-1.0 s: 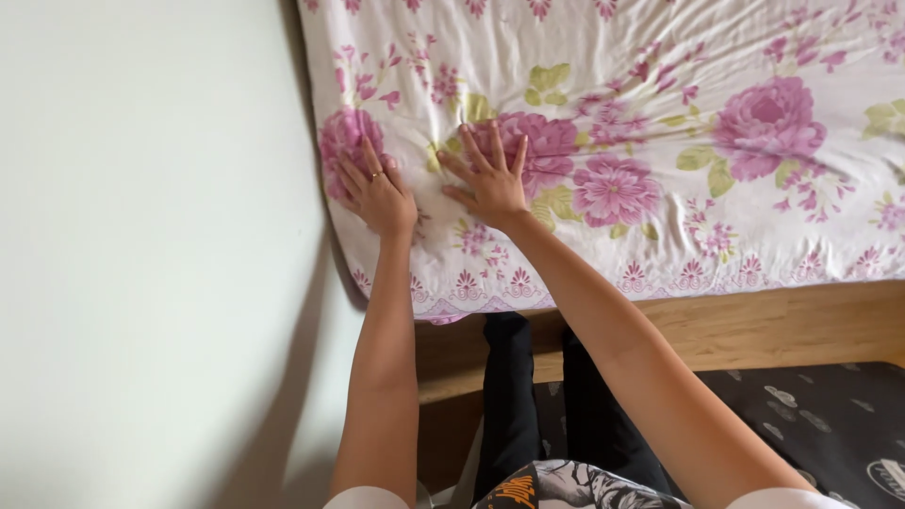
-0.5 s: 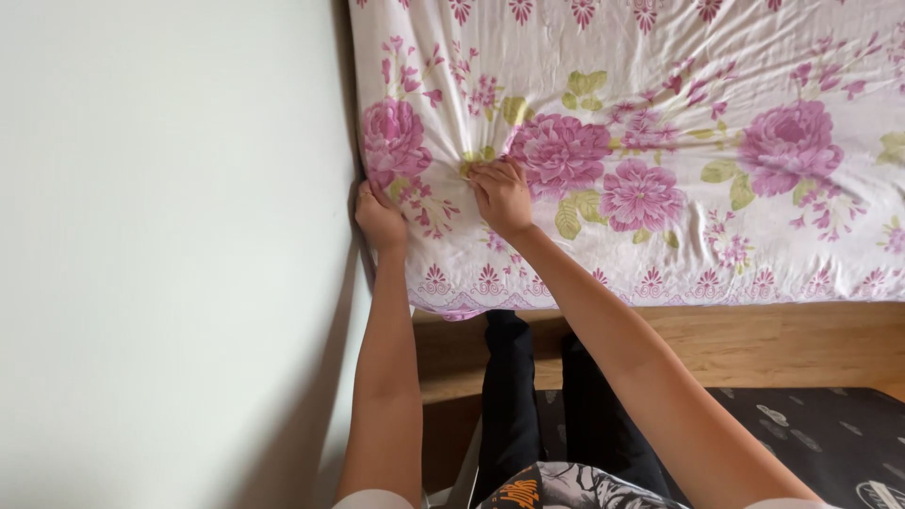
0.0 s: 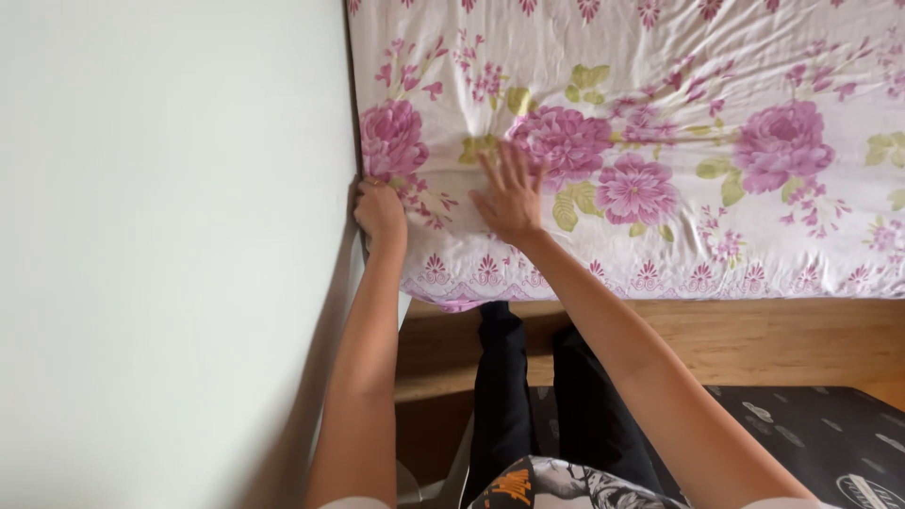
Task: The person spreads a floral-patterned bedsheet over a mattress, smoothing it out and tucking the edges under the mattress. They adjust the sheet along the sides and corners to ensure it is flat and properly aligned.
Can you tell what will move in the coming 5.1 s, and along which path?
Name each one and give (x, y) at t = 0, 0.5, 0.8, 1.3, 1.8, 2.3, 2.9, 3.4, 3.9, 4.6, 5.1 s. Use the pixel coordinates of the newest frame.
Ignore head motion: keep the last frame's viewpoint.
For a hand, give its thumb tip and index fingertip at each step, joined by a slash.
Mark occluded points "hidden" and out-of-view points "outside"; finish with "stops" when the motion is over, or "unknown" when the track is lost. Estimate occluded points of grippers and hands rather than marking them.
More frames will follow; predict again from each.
pink floral bedsheet: (622, 148) (640, 164) (622, 176) (610, 182) (606, 180) (591, 183) (631, 126) (724, 124) (712, 72) (865, 79) (845, 85)
left hand: (381, 183)/(372, 179) (521, 271)/(485, 237) (477, 271)/(472, 264) (396, 263)/(389, 265) (381, 277)/(368, 281) (544, 236)/(525, 188) (626, 217)/(621, 167) (784, 218)/(787, 155) (831, 185)/(847, 131) outside outside
right hand: (479, 188)/(485, 148) (518, 261)/(533, 221) (499, 260)/(503, 253) (507, 261)/(521, 260) (591, 234)/(595, 216) (654, 233)/(661, 212) (737, 210)/(762, 171) (863, 211)/(899, 177) outside outside outside

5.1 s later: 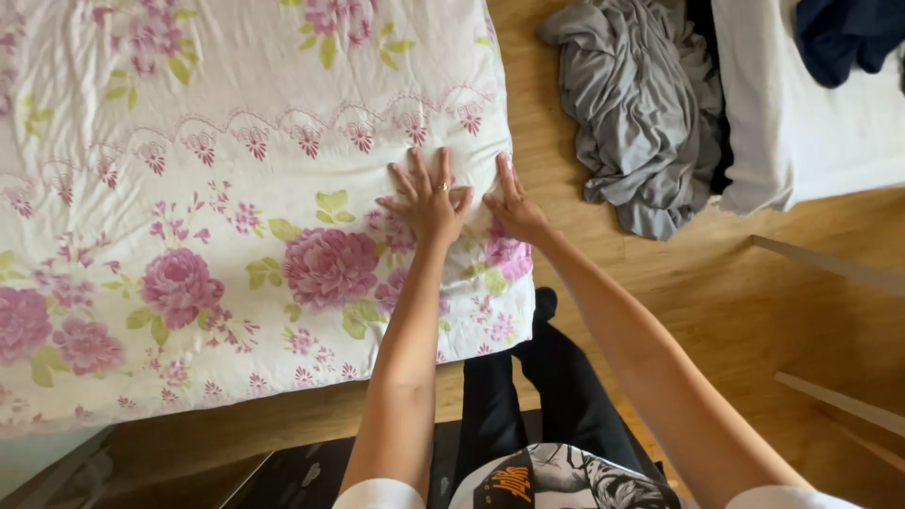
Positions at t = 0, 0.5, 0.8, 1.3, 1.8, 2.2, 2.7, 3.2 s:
pink floral bedsheet: (254, 198) (253, 149) (242, 127) (205, 46) outside outside outside outside
left hand: (470, 186)/(446, 145) (464, 120)/(433, 79) (453, 72)/(421, 38) outside outside outside outside outside
right hand: (482, 191)/(496, 149) (474, 146)/(486, 115) (487, 60)/(488, 39) outside outside outside outside outside

